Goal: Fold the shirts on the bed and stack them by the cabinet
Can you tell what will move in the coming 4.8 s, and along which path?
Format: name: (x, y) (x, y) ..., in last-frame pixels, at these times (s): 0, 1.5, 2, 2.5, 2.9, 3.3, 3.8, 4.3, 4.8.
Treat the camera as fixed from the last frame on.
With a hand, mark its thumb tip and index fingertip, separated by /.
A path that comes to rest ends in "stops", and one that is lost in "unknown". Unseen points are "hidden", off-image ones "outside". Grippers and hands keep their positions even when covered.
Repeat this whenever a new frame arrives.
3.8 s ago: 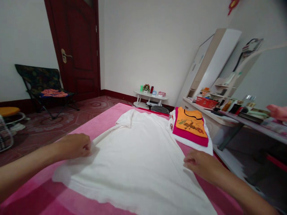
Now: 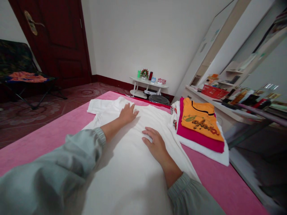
white T-shirt: (132, 149) (135, 143) (131, 147) (131, 143) (134, 144) (135, 149) (136, 155) (131, 153) (131, 153)
left hand: (137, 110)/(134, 103) (128, 115)/(125, 111) (129, 116)/(127, 113) (130, 116)/(126, 110) (127, 116)/(122, 108) (132, 123)/(129, 114) (131, 132)/(134, 124) (122, 117)/(121, 112) (125, 127)/(126, 120)
right hand: (145, 137)/(143, 132) (153, 107)/(154, 104) (138, 109)/(142, 103) (131, 112)/(135, 104) (147, 119)/(150, 114) (151, 122)/(155, 117) (150, 132)/(155, 125) stops

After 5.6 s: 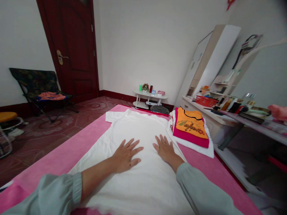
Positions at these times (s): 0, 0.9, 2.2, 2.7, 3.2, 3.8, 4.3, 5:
white T-shirt: (143, 155) (131, 151) (135, 151) (136, 149) (142, 152) (144, 156) (152, 154) (147, 149)
left hand: (139, 158)/(142, 146) (117, 131)/(117, 125) (125, 125)/(125, 118) (121, 111)/(121, 112) (148, 121)/(146, 118) (115, 152)/(112, 150) (144, 185)/(144, 182) (141, 136)/(139, 130)
right hand: (156, 144)/(157, 137) (143, 140)/(143, 134) (145, 141)/(143, 136) (145, 140)/(143, 136) (145, 140)/(144, 135) (145, 141)/(143, 138) (147, 138)/(146, 134) (149, 135)/(151, 132)

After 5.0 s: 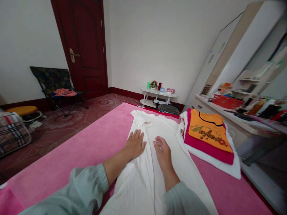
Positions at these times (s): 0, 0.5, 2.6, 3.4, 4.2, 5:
white T-shirt: (152, 158) (147, 152) (150, 146) (151, 162) (156, 175) (155, 180)
left hand: (145, 142)/(143, 134) (145, 141)/(143, 133) (143, 142)/(145, 143) (141, 139)/(145, 139) (112, 208)/(108, 204) outside/(106, 200)
right hand: (155, 142)/(157, 138) (140, 125)/(138, 122) unknown

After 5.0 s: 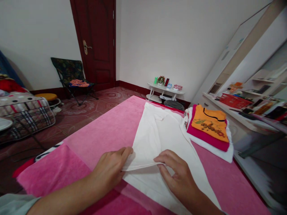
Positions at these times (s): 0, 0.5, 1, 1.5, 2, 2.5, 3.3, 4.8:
white T-shirt: (165, 146) (163, 148) (162, 143) (163, 135) (160, 137) (161, 136) (160, 135) (161, 148)
left hand: (122, 165)/(130, 157) (115, 173)/(123, 174) (152, 140)/(154, 141) (160, 136)/(158, 132) (158, 134)/(157, 132) (157, 131)/(157, 133) (146, 111)/(143, 107) (152, 135)/(150, 127)
right hand: (162, 164)/(154, 163) (150, 187)/(144, 188) (158, 156)/(155, 156) (166, 114)/(166, 113) (164, 115)/(167, 111) (158, 117)/(161, 114) (145, 130)/(142, 126) (173, 175)/(167, 161)

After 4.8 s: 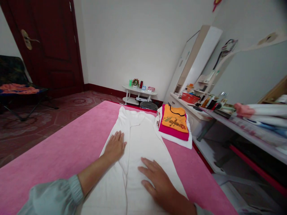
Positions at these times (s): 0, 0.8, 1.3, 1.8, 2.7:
white T-shirt: (135, 154) (131, 149) (129, 140) (127, 140) (123, 149)
left hand: (125, 142)/(123, 134) (129, 139)/(132, 137) (135, 153)/(139, 145) (134, 150)/(140, 145) (130, 154)/(136, 154)
right hand: (145, 181)/(140, 167) (125, 173)/(123, 165) unknown

